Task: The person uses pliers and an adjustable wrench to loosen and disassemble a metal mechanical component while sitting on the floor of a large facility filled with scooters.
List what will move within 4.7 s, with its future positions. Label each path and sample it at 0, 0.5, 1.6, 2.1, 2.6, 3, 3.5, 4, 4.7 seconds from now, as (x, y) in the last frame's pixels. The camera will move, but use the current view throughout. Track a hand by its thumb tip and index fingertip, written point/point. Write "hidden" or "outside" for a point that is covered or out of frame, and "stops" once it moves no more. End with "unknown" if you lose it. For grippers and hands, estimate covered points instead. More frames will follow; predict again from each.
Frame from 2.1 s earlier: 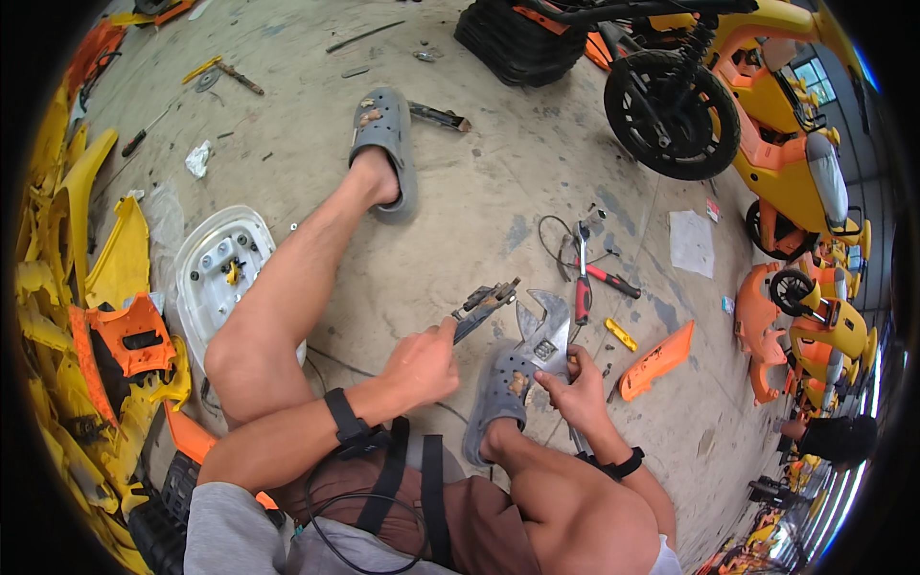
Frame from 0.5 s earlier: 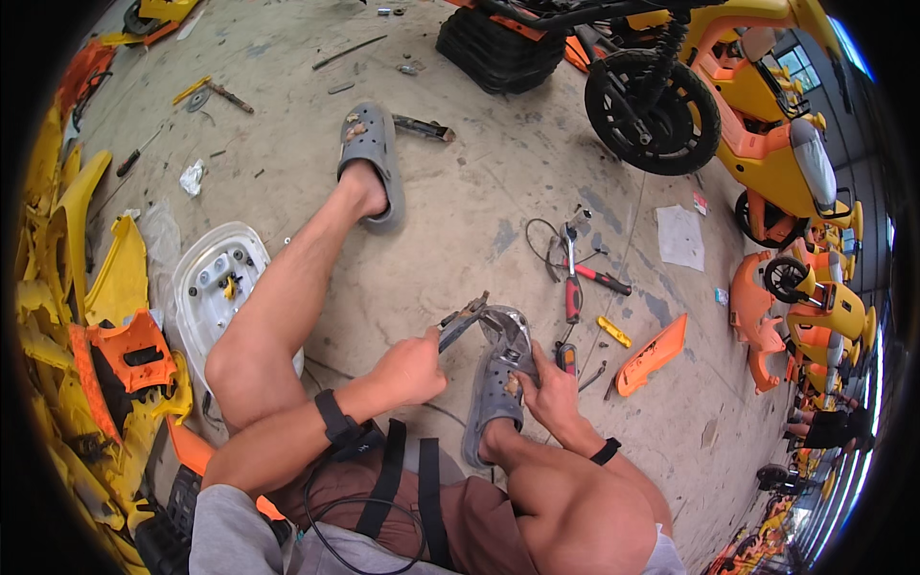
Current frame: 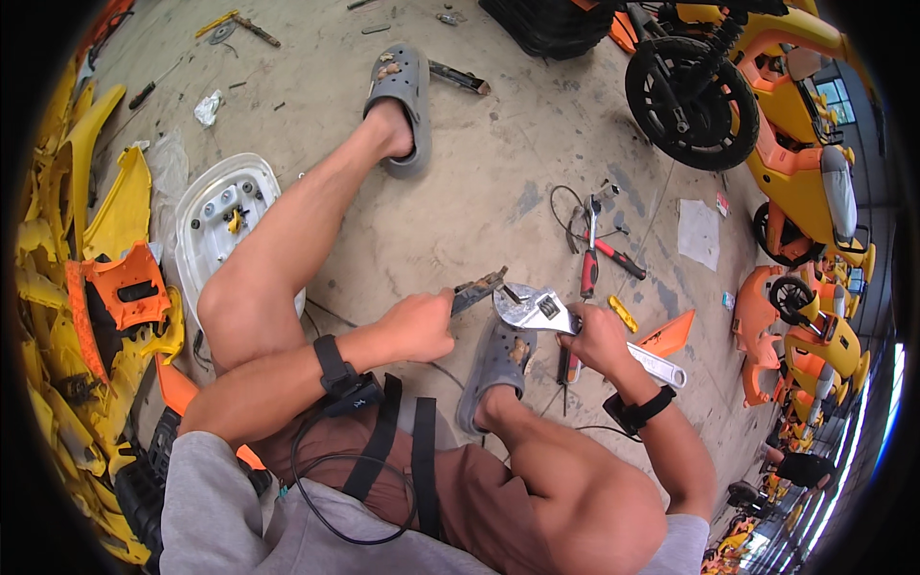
large silver adjustable wrench: (563, 319) (547, 309) (526, 290) (561, 321) (555, 332) (538, 323) (537, 309) (566, 314) (618, 292)
dark metal bracket with mounting plate: (469, 295) (464, 283) (486, 249) (507, 268) (504, 269) (489, 270) (475, 262) (499, 264) (440, 331)
left hand: (437, 331)/(437, 313) (435, 323)/(435, 299) (456, 289)/(459, 267) (462, 296)/(475, 273) (460, 303)/(468, 284) (453, 310)/(455, 290) (450, 302)/(443, 281) (472, 307)/(461, 287) (432, 379)/(417, 358)
right hand: (564, 338)/(568, 310) (552, 330)/(560, 301) (521, 311)/(526, 292) (545, 340)/(545, 313) (530, 345)/(572, 307) (515, 335)/(562, 297) (525, 327)/(547, 296) (551, 334)/(576, 282) (571, 296)/(564, 285)

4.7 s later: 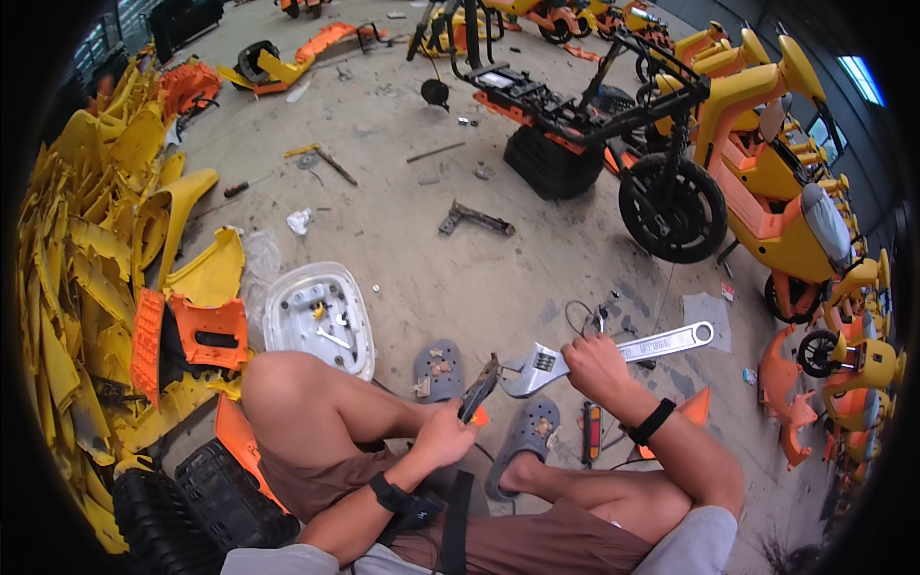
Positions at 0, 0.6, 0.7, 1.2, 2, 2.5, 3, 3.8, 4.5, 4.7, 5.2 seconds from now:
large silver adjustable wrench: (611, 352) (544, 362) (543, 361) (545, 368) (557, 360) (551, 353) (556, 360) (593, 416) (585, 424) stops
dark metal bracket with mounting plate: (479, 390) (466, 373) (468, 370) (476, 357) (483, 366) (472, 368) (476, 371) (484, 379) (486, 378) (483, 376) (457, 354)
left hand: (471, 424)/(460, 413) (462, 409)/(453, 397) (465, 409)/(453, 396) (472, 403)/(458, 379) (476, 407)/(466, 387) (469, 402)/(457, 393) (470, 405)/(461, 392) (479, 412)/(469, 401) (478, 417)/(471, 402) (467, 416)/(464, 402) (434, 400)/(436, 389)
right hand: (576, 360)/(570, 353) (559, 378)/(555, 362) (559, 380)/(551, 360) (554, 389)/(552, 374) (554, 384)/(563, 361) (559, 367)/(552, 344) (562, 374)/(574, 358) (591, 427)/(601, 423) (644, 433)/(647, 427) (670, 415)/(671, 408) (574, 493)/(579, 492)

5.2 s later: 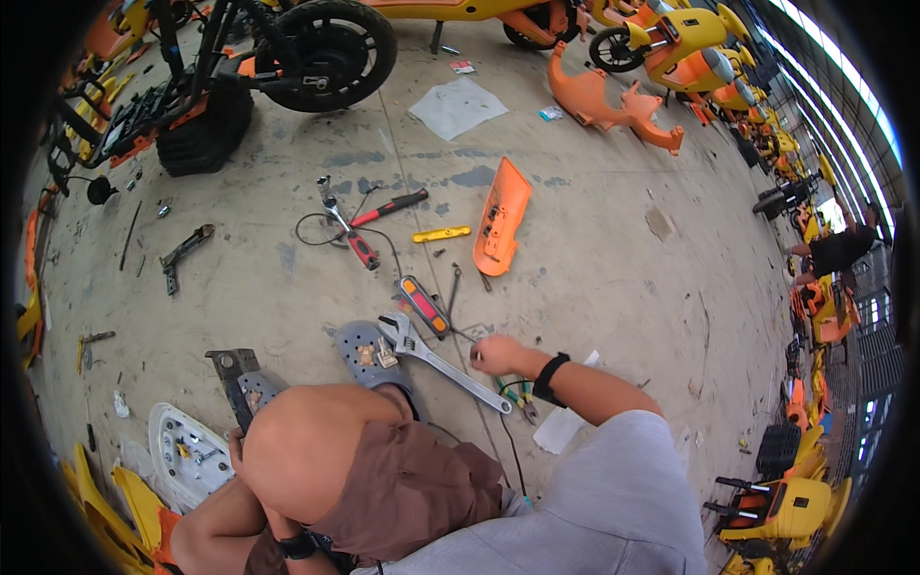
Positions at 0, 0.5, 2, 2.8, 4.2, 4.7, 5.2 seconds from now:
large silver adjustable wrench: (443, 365) (434, 355) hidden hidden (436, 255) (436, 255) hidden
dark metal bracket with mounting plate: (236, 394) (253, 398) (292, 404) (341, 316) (737, 454) (792, 399) (818, 365)
left hand: (263, 443)/(256, 433) (273, 440)/(263, 431) (306, 440)/(289, 418) (238, 487)/(234, 485) (66, 343)/(72, 355) (452, 17)/(442, 35) (705, 125)/(694, 124)
right hand: (469, 367)/(476, 358) (474, 397)/(483, 379) (309, 374)/(275, 375) (359, 307)/(341, 301) (736, 501)/(741, 500) outside (819, 369)/(816, 382)

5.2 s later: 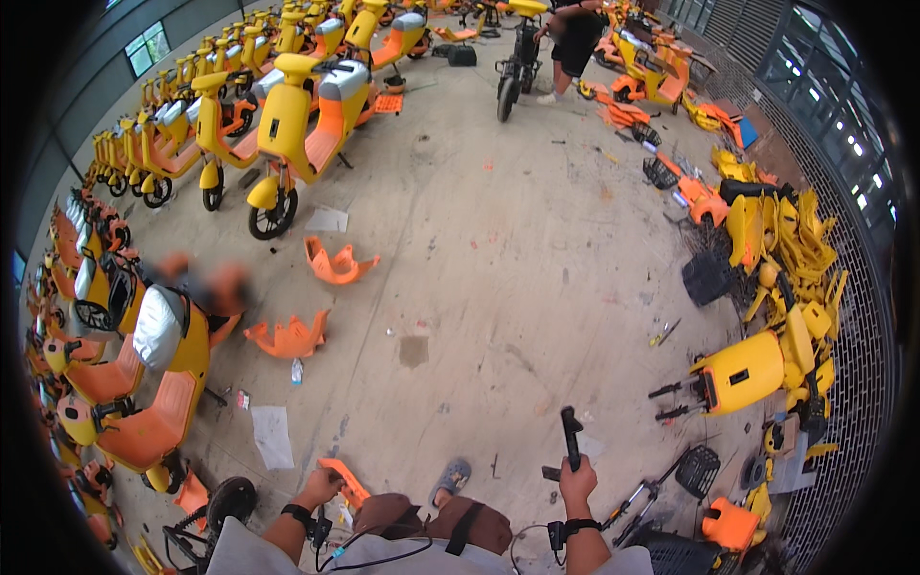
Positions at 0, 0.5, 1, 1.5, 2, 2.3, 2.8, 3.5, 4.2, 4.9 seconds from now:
dark metal bracket with mounting plate: (572, 446) (557, 427) (552, 246) (538, 142) (517, 97) (508, 78) (495, 55) (496, 52) (496, 49) hidden
left hand: (341, 480)/(339, 480) (327, 414)/(332, 424) (378, 196)/(378, 203) (380, 207)/(383, 210) (401, 94)/(401, 97) (400, 99)/(400, 102) (404, 83)/(405, 85) (412, 47)/(413, 49) (436, 38)/(437, 40) (463, 24)/(462, 26)
right hand: (565, 461)/(573, 464) (558, 445)/(566, 448) (535, 280)/(541, 287) (539, 149)/(545, 152) (515, 138)/(522, 142) (504, 119)/(509, 122) (494, 56)/(500, 57) (476, 70)/(479, 74) (493, 47)/(497, 50) (512, 40)/(513, 44)

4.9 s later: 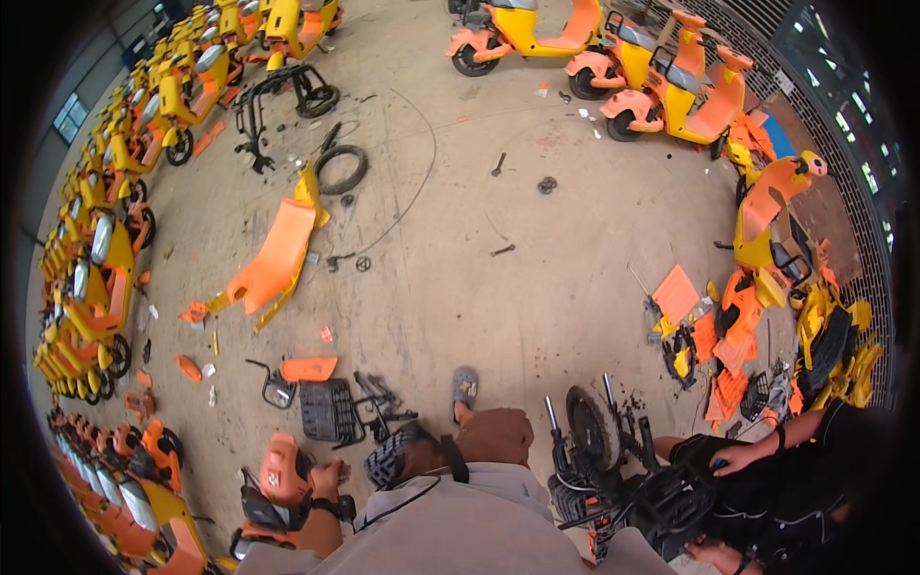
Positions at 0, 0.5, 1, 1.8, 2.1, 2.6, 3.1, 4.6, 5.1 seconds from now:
dark metal bracket with mounting plate: hidden hidden (508, 237) (506, 132) (424, 157) hidden hidden hidden (469, 39)
left hand: (337, 458)/(342, 463) (340, 316)/(342, 322) (330, 205)/(333, 215) (376, 81)/(372, 88) (411, 59)/(404, 65) (408, 60)/(400, 63) (387, 70)/(379, 76) (335, 70)/(334, 74) (365, 5)/(366, 7)
right hand: (558, 469)/(565, 472) (569, 380)/(576, 387) (510, 253)/(516, 261) (498, 138)/(499, 144) (405, 159)/(404, 166) (387, 162)/(384, 172) (453, 194)/(454, 208) (442, 87)/(444, 96) (457, 40)/(459, 45)

